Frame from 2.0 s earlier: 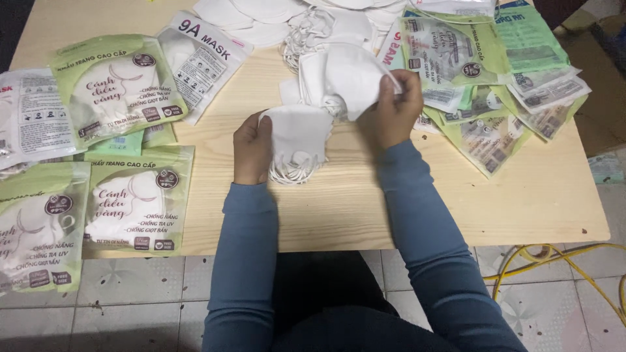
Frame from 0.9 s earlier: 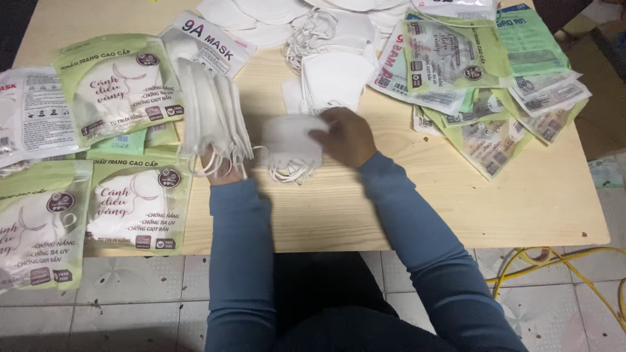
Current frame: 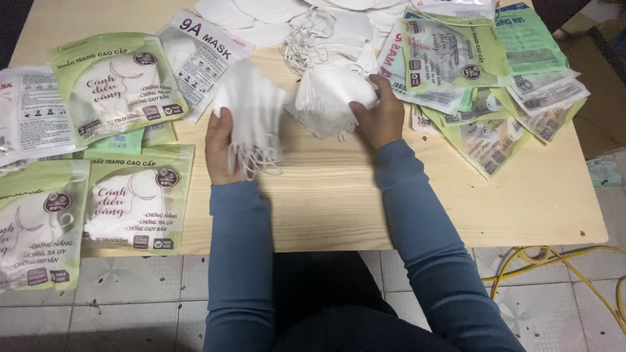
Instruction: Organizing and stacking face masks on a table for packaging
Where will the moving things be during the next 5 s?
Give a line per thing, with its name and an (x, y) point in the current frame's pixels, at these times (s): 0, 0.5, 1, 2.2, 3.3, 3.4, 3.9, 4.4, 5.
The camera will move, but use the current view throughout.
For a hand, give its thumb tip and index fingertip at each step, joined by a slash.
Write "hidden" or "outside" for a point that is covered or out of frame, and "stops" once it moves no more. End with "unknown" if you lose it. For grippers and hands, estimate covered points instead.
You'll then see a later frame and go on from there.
stack of white face masks: (251, 115) (295, 143) (289, 145) (243, 118) (244, 114) (250, 116) (301, 146) (295, 147) (303, 151)
bunch of white face masks: (333, 98) (324, 96) (324, 96) (318, 116) (314, 100) (326, 88) (328, 89) (318, 92) (318, 92)
white face mask: hidden (334, 92) (332, 122) hidden hidden hidden hidden hidden hidden
white face mask: hidden hidden hidden hidden hidden hidden (338, 87) (339, 100) (306, 138)
left hand: (226, 112)/(230, 95) (272, 122)/(273, 110) (272, 122)/(275, 111) (212, 112)/(216, 94) (215, 112)/(220, 96) (220, 113)/(224, 97) (280, 126)/(281, 115) stops
right hand: (353, 103)/(370, 77) (362, 93)/(366, 90) (356, 99)/(358, 97) (327, 121)/(356, 78) (329, 108)/(344, 76) (340, 89)/(364, 58) (352, 96)/(364, 74) (362, 84)/(372, 80) (325, 112)/(333, 108)

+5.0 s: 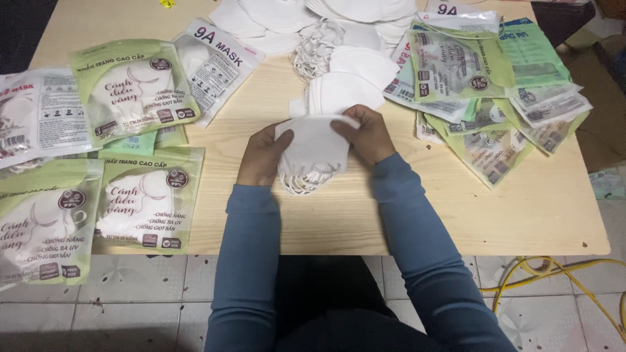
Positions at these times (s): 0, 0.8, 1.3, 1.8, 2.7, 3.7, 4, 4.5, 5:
stack of white face masks: (312, 156) (313, 157) (304, 160) (308, 162) (300, 163) (305, 157) (307, 160) (300, 165) (304, 165)
white face mask: hidden (344, 100) (348, 113) (317, 145) hidden hidden hidden hidden hidden
white face mask: hidden hidden hidden (342, 97) (352, 109) (309, 145) hidden hidden hidden
white face mask: hidden hidden hidden hidden hidden (336, 102) (336, 105) (348, 103) (309, 143)
left hand: (293, 132)/(295, 122) (291, 143)/(299, 131) (286, 128)/(293, 128) (289, 132)/(292, 131) (284, 132)/(283, 127) (275, 130)/(278, 120) (283, 133)/(285, 124) (284, 133)/(285, 123) (281, 127)/(282, 118)
right hand: (334, 119)/(342, 116) (373, 98)/(374, 97) (378, 94)/(378, 94) (342, 117)/(344, 116) (377, 93)/(379, 91) (355, 104)/(363, 93) (361, 108)/(366, 95) (378, 91)/(381, 89) (337, 124)/(338, 120)

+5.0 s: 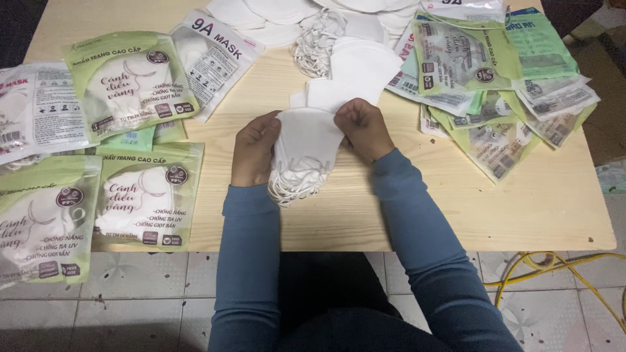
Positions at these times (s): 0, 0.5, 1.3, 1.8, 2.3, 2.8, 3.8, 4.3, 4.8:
stack of white face masks: (303, 161) (301, 156) (301, 158) (270, 119) (251, 116) (258, 119) (308, 156) (304, 166) (304, 161)
white face mask: (328, 95) (333, 103) (313, 134) hidden hidden hidden hidden hidden hidden
white face mask: hidden hidden hidden hidden hidden hidden (352, 90) (326, 124) (308, 139)
left hand: (279, 123)/(280, 113) (281, 130)/(279, 118) (275, 125)/(278, 119) (236, 115)/(235, 106) (221, 115)/(220, 101) (227, 113)/(227, 100) (287, 131)/(289, 120) (284, 131)/(283, 113) (276, 124)/(276, 115)
right hand: (336, 119)/(337, 116) (355, 109)/(363, 94) (333, 118)/(338, 117) (335, 116)/(336, 110) (329, 118)/(333, 114) (366, 100)/(362, 97) (369, 96)/(385, 76) (345, 105)/(351, 101) (330, 116)/(334, 117)

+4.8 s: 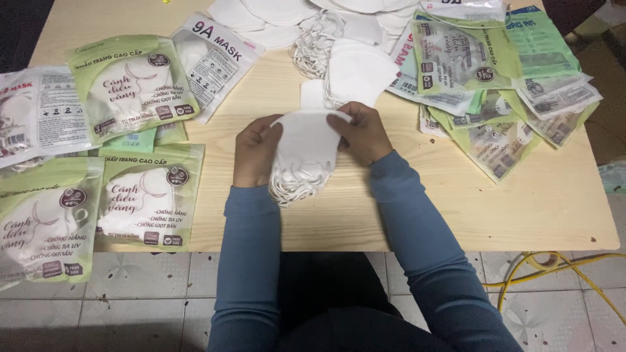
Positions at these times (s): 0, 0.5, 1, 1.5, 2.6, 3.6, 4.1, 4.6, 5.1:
stack of white face masks: (304, 161) (213, 132) (313, 149) (313, 149) (276, 108) (288, 133) (289, 137) (302, 142) (303, 142)
bunch of white face masks: hidden (292, 166) (337, 91) (344, 85) stops
white face mask: hidden hidden hidden (362, 81) (276, 104) hidden hidden hidden hidden
white face mask: hidden hidden hidden hidden hidden (353, 102) (340, 115) (306, 135) (305, 135)
left hand: (276, 124)/(277, 116) (253, 118)/(252, 105) (284, 125)/(283, 113) (287, 125)/(291, 116) (243, 114)/(239, 98) (258, 119)/(254, 108) (263, 119)/(264, 110) (276, 119)/(275, 106) (280, 121)/(282, 109)
right hand: (330, 117)/(334, 117) (302, 166)/(311, 136) (361, 100)/(373, 71) (394, 79)/(388, 70) (335, 113)/(333, 117) (367, 100)/(378, 87) (353, 97)/(369, 91) (315, 122)/(326, 117) (316, 119)/(324, 113)

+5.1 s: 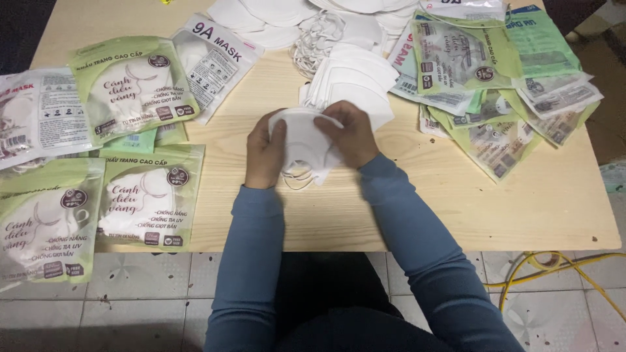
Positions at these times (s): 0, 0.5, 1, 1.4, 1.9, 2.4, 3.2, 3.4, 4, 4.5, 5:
stack of white face masks: (304, 142) (292, 138) (291, 139) (293, 143) (308, 147) (295, 137) (303, 142) (303, 143) (242, 113) (292, 127) (299, 144)
white face mask: hidden (348, 112) (347, 112) (318, 140) (312, 143) hidden hidden hidden hidden hidden hidden
white face mask: hidden hidden hidden hidden hidden (350, 97) (305, 136) hidden hidden hidden hidden
white face mask: hidden hidden hidden hidden hidden (331, 159) hidden hidden (300, 156) hidden hidden
left hand: (280, 121)/(283, 109) (266, 121)/(270, 111) (265, 121)/(269, 111) (271, 120)/(279, 108) (286, 124)/(294, 112) (264, 116)/(269, 105) (271, 118)/(282, 107) (282, 123)/(287, 109) (211, 112)/(217, 100) (255, 114)/(258, 106) (280, 119)/(288, 109)
right hand: (317, 119)/(325, 113) (360, 107)/(368, 94) (367, 90)/(368, 88) (330, 115)/(332, 106) (319, 121)/(320, 115) (357, 113)/(370, 86) (312, 135)/(318, 113) (307, 136)/(316, 114) (308, 160)/(305, 157) (306, 142)/(303, 126) (303, 138)/(307, 106)

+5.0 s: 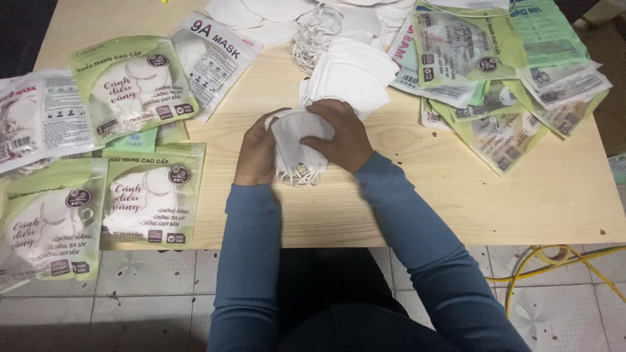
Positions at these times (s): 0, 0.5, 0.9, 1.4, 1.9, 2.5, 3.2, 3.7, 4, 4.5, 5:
stack of white face masks: (298, 144) (302, 144) (303, 142) (307, 142) (298, 139) (306, 147) (307, 141) (307, 141) (303, 140) (306, 146) (310, 148)
white face mask: hidden hidden hidden (353, 83) (355, 79) (313, 139) hidden hidden hidden hidden hidden
white face mask: hidden hidden hidden hidden hidden hidden (348, 84) (341, 88) (361, 78) (317, 131) (316, 135)
left hand: (279, 119)/(286, 108) (290, 126)/(292, 114) (289, 131)/(278, 97) (286, 133)/(296, 119) (283, 126)/(289, 114) (288, 121)/(291, 122) (285, 121)/(288, 120) (283, 122)/(286, 121) (279, 122)/(282, 122) (280, 117)/(289, 117) (284, 120)/(295, 118)
right hand: (302, 138)/(305, 105) (303, 140)/(310, 104) (316, 120)/(321, 103) (363, 105)/(379, 75) (384, 77)/(386, 77) (324, 119)/(327, 110) (359, 105)/(374, 73) (369, 90)/(369, 91) (399, 74)/(402, 73) (338, 108)/(341, 98) (333, 111)/(333, 103)

